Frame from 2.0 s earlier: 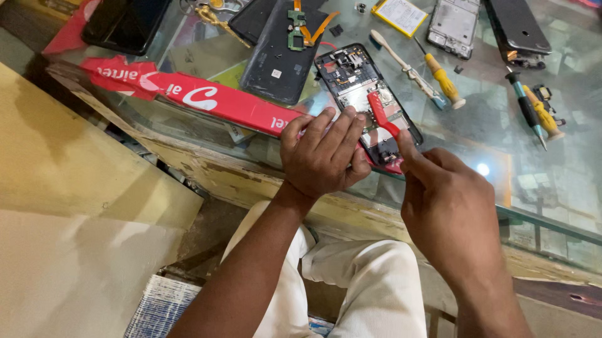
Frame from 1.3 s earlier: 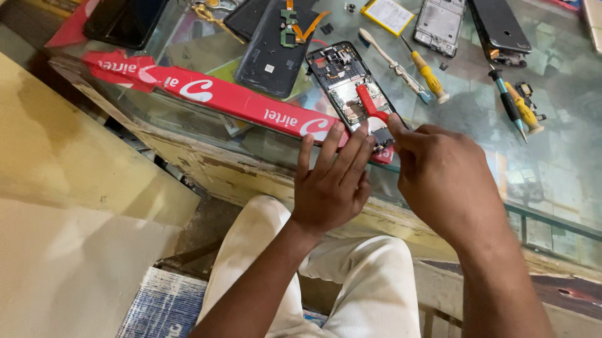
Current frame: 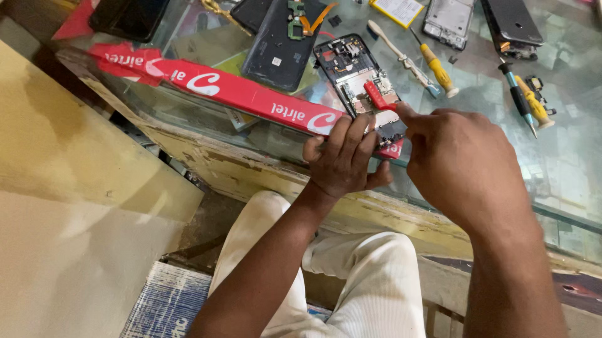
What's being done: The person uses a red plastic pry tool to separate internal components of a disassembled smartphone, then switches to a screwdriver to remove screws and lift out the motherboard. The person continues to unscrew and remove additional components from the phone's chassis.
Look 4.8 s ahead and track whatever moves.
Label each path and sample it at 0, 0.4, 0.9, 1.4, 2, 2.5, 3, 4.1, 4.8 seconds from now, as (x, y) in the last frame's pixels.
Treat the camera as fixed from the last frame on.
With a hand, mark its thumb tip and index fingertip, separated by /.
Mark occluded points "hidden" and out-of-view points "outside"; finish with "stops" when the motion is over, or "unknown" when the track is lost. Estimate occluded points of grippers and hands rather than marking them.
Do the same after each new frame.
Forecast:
red plastic brush: (393, 108) (395, 118) (398, 122) (395, 116) (377, 92) (399, 96) (383, 117) (392, 117) (389, 121)
right hand: (423, 144)/(410, 142) (418, 149)/(403, 133) (419, 150)/(402, 132) (414, 141)/(412, 152) (397, 137)/(384, 93) (414, 137)/(408, 103) (402, 156)/(386, 122) (410, 156)/(397, 121) (407, 160)/(396, 123)

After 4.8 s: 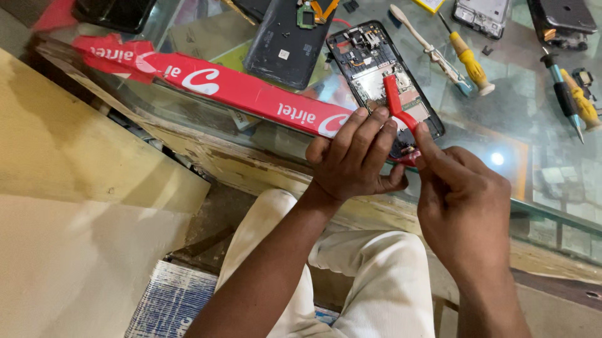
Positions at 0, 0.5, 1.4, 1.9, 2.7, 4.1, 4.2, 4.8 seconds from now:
red plastic brush: (409, 121) (400, 105) (418, 92) (585, 241) (524, 121) stops
teal and black screwdriver: (563, 96) (563, 96) (563, 96) (563, 96) (560, 93) (583, 191) (546, 293) (509, 207)
opened smartphone chassis with exposed motherboard: (385, 86) (384, 89) (379, 88) (383, 102) (367, 101) (381, 96) stops
left hand: (404, 158)/(389, 121) (408, 165)/(387, 124) (405, 163)/(388, 123) (393, 177)/(383, 137) (376, 174)/(370, 136) (249, 318)/(252, 302) (250, 323)/(250, 302) (245, 299)/(253, 286)
right hand: (428, 165)/(417, 123) (420, 159)/(409, 118) (435, 149)/(430, 105) (548, 236)/(569, 220) (565, 110)/(576, 96) (594, 209)/(590, 196) (598, 273)/(586, 251) (466, 318)/(434, 294)

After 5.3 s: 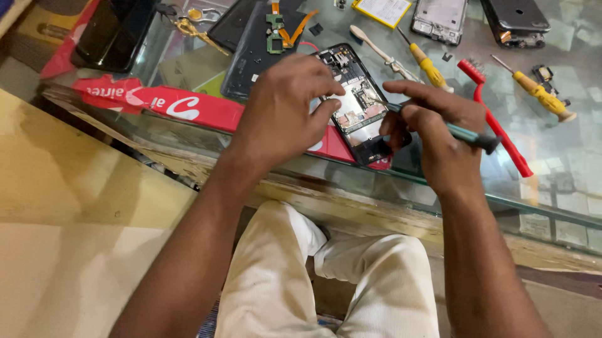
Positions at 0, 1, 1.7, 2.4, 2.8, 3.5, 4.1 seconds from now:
teal and black screwdriver: (442, 127) (421, 118) (420, 117) (419, 117) (418, 118) (428, 113) (419, 115)
right hand: (422, 119)/(406, 101) (392, 116)/(398, 114) (389, 114)/(397, 113) (387, 116)/(394, 116) (388, 114)/(395, 113) stops

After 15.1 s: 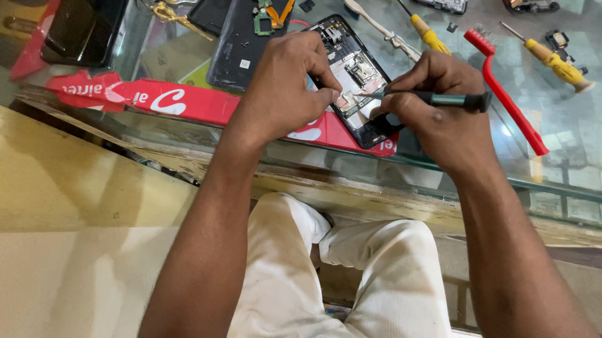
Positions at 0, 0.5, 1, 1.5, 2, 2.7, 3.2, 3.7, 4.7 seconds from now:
teal and black screwdriver: (429, 99) (428, 98) (431, 93) (426, 96) (427, 95) (432, 96) (427, 98) (428, 97) (448, 102)
right hand: (395, 97)/(401, 95) (391, 96)/(399, 97) (397, 92)/(404, 91) (394, 92)/(401, 92) (396, 94)/(405, 94) (393, 96)/(402, 94) (389, 97)/(398, 97) (392, 97)/(400, 96) (417, 82)/(421, 80)

